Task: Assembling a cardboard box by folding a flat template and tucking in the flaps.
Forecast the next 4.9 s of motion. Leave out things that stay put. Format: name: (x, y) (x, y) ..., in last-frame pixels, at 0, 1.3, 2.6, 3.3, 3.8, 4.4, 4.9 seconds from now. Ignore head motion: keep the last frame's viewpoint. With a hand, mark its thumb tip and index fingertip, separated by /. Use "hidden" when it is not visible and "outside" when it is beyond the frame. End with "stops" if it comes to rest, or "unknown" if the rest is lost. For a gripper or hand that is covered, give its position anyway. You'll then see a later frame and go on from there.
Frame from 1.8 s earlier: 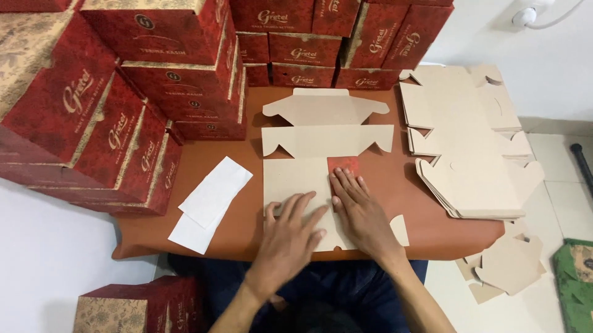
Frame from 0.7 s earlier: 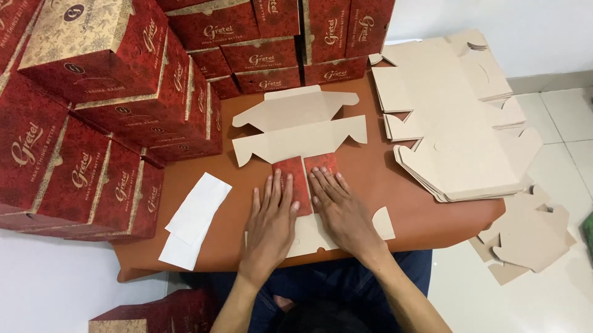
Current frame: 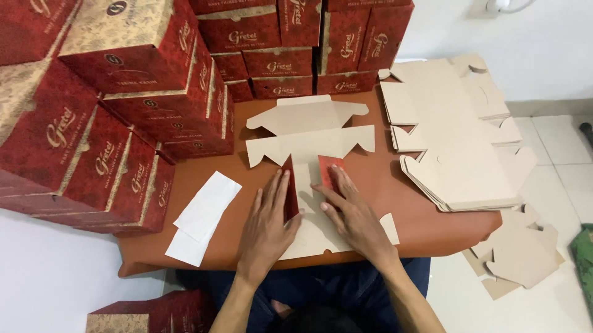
red and tan folding cardboard box: (310, 176) (315, 179) (341, 166) (336, 165) (330, 160) (328, 156) (328, 155)
left hand: (302, 211)/(287, 168) (280, 213)/(269, 182) (301, 133)/(293, 103) (267, 244)/(290, 214) (281, 205)/(289, 200) (313, 185)/(320, 178) (313, 185)/(320, 179)
right hand: (321, 204)/(313, 186) (357, 108)/(365, 98) (411, 222)/(418, 193) (342, 217)/(335, 205) (336, 180)/(333, 176) (339, 184)/(336, 187) (340, 184)/(336, 186)

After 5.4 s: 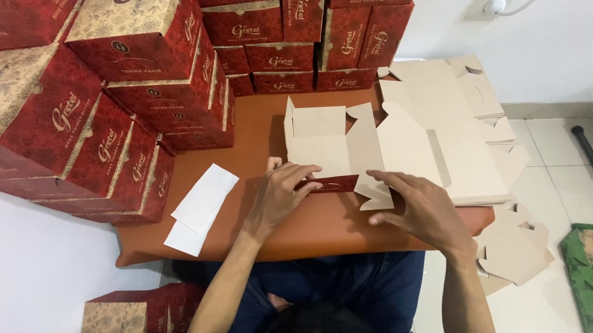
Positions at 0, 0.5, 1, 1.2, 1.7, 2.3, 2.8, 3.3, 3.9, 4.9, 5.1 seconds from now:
red and tan folding cardboard box: (329, 150) (329, 149) (325, 147) (325, 148) (324, 147) (324, 147) (323, 148) (321, 149) (327, 202) (326, 169) (330, 156)
left hand: (319, 185)/(321, 173) (317, 189)/(322, 173) (316, 191)/(323, 172) (315, 190)/(322, 171) (315, 189)/(322, 171) (314, 191)/(321, 171) (313, 191)/(320, 171) (318, 208)/(315, 192) (383, 281)/(386, 253) (320, 216)/(323, 214) (329, 187)/(328, 191)
right hand: (370, 223)/(371, 174) (364, 183)/(363, 179) (347, 180)/(345, 176) (349, 183)/(346, 178) (342, 183)/(345, 180) (332, 187)/(333, 183) (331, 188)/(335, 182) (334, 191)/(334, 189) (378, 192)/(374, 185) (359, 147)/(338, 149) (384, 183)/(363, 179)

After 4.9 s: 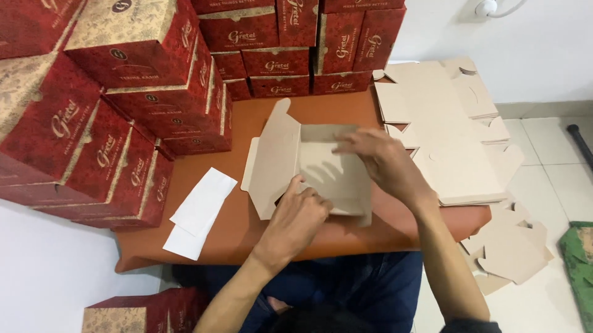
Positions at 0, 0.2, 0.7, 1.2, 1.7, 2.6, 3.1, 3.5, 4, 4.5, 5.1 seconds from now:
red and tan folding cardboard box: (322, 171) (326, 159) (333, 154) (330, 153) (330, 152) (329, 155) (329, 153) (330, 152) (328, 153) (323, 175) (313, 176)
left hand: (318, 218)/(320, 216) (326, 189)/(325, 193) (325, 176)/(326, 176) (321, 183)/(328, 167) (323, 186)/(330, 163) (314, 198)/(318, 195) (314, 178)/(318, 167) (319, 180)/(321, 178) (337, 187)/(338, 181) (319, 216)/(315, 212) (265, 159)/(265, 148)
right hand: (354, 149)/(334, 151) (380, 184)/(359, 181) (349, 191)/(358, 185) (364, 177)/(373, 175) (348, 182)/(352, 169) (349, 182)/(351, 176) (349, 182)/(351, 177) (349, 180)/(351, 176) (345, 186)/(353, 183) (355, 157)/(355, 152) (358, 157)/(371, 146)

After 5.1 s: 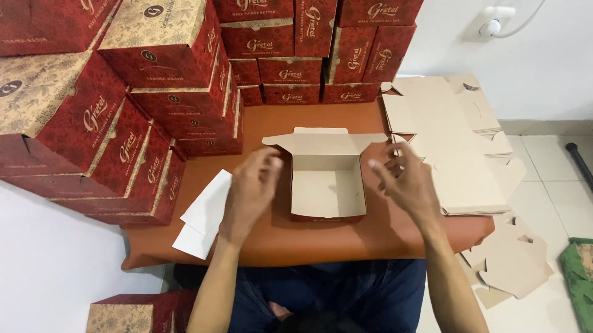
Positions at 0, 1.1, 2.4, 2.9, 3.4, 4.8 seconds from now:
red and tan folding cardboard box: (326, 181) (327, 175) (330, 170) (332, 181) (330, 170) (333, 181)
white paper napkin: (208, 201) (208, 201) (208, 201) (225, 195) (221, 192) (330, 157)
left hand: (281, 162)/(281, 152) (293, 165)/(288, 161) (271, 142)/(256, 124) (230, 198)/(212, 180) (226, 198)/(217, 181) (312, 149)/(316, 133)
right hand: (370, 165)/(382, 155) (369, 169)/(374, 140) (379, 153)/(398, 121) (367, 170)/(364, 154) (361, 124)/(365, 103) (350, 157)/(351, 131)

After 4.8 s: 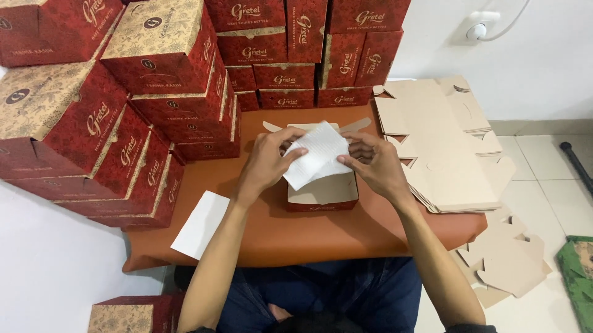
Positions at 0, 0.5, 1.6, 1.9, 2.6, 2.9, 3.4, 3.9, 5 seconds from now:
red and tan folding cardboard box: (322, 185) (322, 185) (320, 166) (320, 173) stops
white paper napkin: (317, 155) (317, 187) (317, 187) (317, 187) (317, 187) (317, 187) (317, 187) (317, 187) hidden
left hand: (304, 151)/(308, 135) (310, 156)/(307, 125) (276, 147)/(277, 125) (281, 176)/(274, 130) (280, 168)/(285, 133) (280, 179)/(282, 148) (280, 176)/(282, 150) (285, 193)/(287, 164) (292, 198)/(292, 175)
right hand: (341, 158)/(342, 133) (350, 151)/(352, 124) (370, 150)/(372, 125) (363, 173)/(373, 130) (360, 173)/(365, 136) (355, 177)/(358, 139) (349, 181)/(359, 138) (350, 189)/(353, 149) (350, 197)/(349, 166)

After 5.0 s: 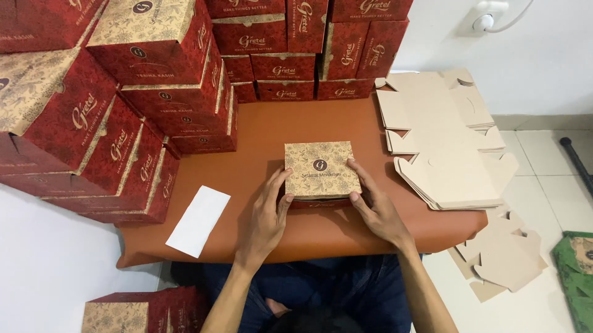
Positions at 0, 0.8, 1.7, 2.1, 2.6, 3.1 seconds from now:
left hand: (292, 194)/(291, 170) (292, 195)/(292, 171) (310, 207)/(307, 181) (305, 204)/(307, 179) (303, 207)/(294, 171) (303, 209)/(297, 178)
right hand: (351, 193)/(350, 161) (358, 190)/(350, 162) (354, 189)/(339, 172) (344, 202)/(339, 174) (351, 193)/(350, 170) (354, 193)/(354, 171)

